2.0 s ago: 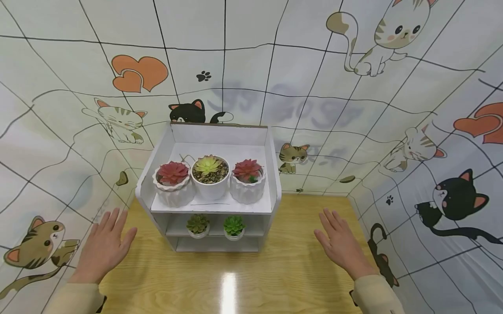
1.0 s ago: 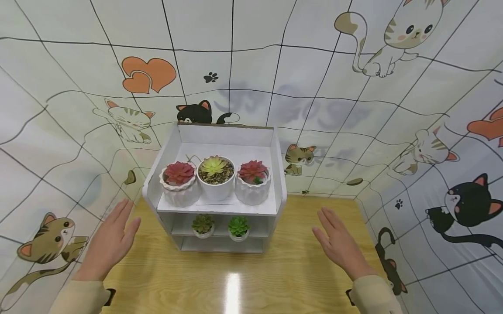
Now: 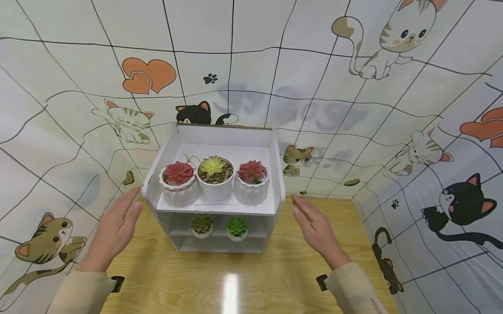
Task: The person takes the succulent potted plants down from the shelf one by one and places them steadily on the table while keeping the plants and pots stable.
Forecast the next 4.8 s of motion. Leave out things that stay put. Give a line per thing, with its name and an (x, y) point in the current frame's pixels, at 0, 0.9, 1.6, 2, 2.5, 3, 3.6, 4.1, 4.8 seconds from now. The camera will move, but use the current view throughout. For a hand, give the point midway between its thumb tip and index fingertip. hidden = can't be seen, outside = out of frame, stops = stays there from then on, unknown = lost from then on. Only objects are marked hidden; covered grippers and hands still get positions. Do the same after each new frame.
white tiered shelf: (218, 194) (218, 194) (218, 194) (220, 195) (220, 195) (221, 196) (230, 197) (238, 198) (251, 199)
left hand: (142, 195) (150, 187) (154, 188) (156, 190) (158, 193) (159, 192) (169, 197) (180, 196) (193, 194)
right hand: (297, 203) (282, 194) (283, 191) (284, 194) (285, 196) (287, 196) (297, 200) (307, 199) (319, 203)

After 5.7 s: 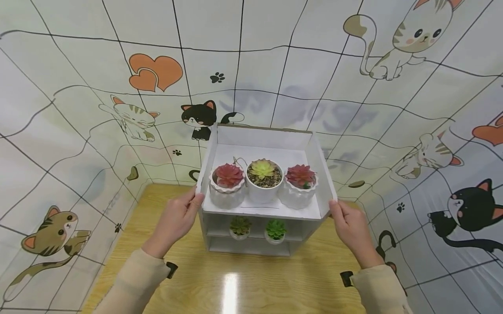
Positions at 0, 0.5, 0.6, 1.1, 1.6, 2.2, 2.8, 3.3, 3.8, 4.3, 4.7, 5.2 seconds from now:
left hand: (205, 190) (203, 184) (202, 181) (202, 176) (205, 181) stops
right hand: (333, 201) (328, 200) (327, 199) (329, 199) (328, 201) (327, 201) (331, 197) (334, 186) (321, 179) (313, 179) (311, 179) (304, 179)

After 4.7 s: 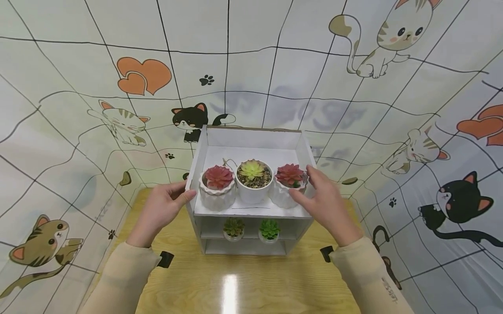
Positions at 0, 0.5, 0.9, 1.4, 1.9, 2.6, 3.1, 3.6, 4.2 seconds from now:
red succulent in white ribbed pot: (288, 185) (288, 185) (288, 185) (289, 185) (289, 187) (289, 192) (288, 196) (289, 200) (293, 208)
right hand: (302, 178) (296, 178) (292, 181) (292, 180) (291, 183) (293, 188) (294, 191) (291, 198) (296, 206)

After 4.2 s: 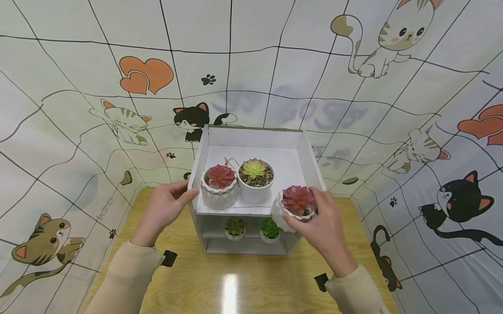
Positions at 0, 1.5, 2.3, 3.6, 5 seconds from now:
red succulent in white ribbed pot: (295, 208) (306, 235) (307, 241) (305, 248) (302, 257)
right hand: (297, 205) (309, 233) (310, 239) (308, 245) (305, 254)

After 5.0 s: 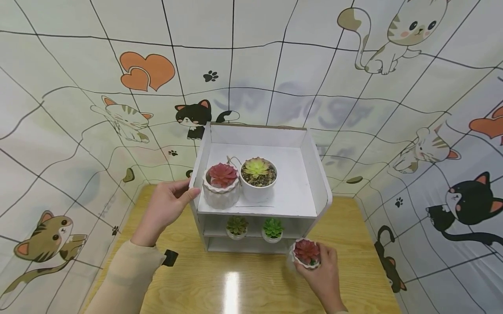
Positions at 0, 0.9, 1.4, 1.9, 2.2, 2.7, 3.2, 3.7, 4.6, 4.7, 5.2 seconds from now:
red succulent in white ribbed pot: (305, 257) (301, 260) (300, 262) (298, 264) stops
right hand: (308, 254) (306, 257) (304, 260) (302, 262) (301, 263) (301, 264) (301, 264) (303, 264) (306, 255) (306, 252) (305, 243)

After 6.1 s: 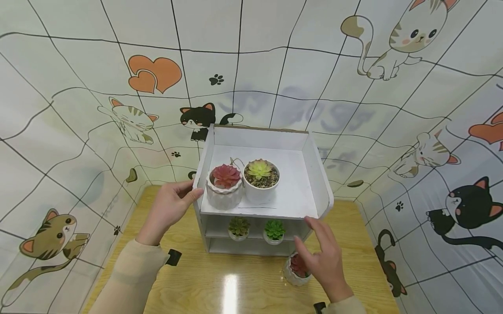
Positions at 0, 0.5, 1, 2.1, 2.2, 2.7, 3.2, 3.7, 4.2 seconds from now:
right hand: (303, 228) (298, 214) (290, 201) (276, 184) (275, 183) (273, 179) (270, 177) stops

